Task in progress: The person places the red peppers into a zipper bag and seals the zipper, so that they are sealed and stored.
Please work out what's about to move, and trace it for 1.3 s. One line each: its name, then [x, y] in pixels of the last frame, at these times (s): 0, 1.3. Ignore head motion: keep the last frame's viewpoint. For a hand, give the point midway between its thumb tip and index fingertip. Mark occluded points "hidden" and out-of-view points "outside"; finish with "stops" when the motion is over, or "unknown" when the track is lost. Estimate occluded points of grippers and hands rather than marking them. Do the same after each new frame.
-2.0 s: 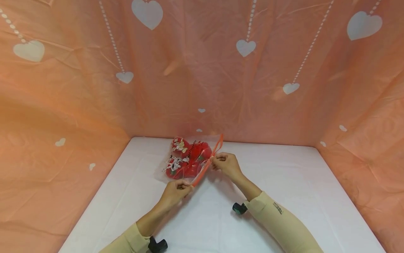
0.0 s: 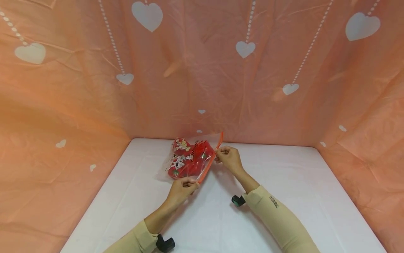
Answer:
right hand: [213, 151] [227, 142]

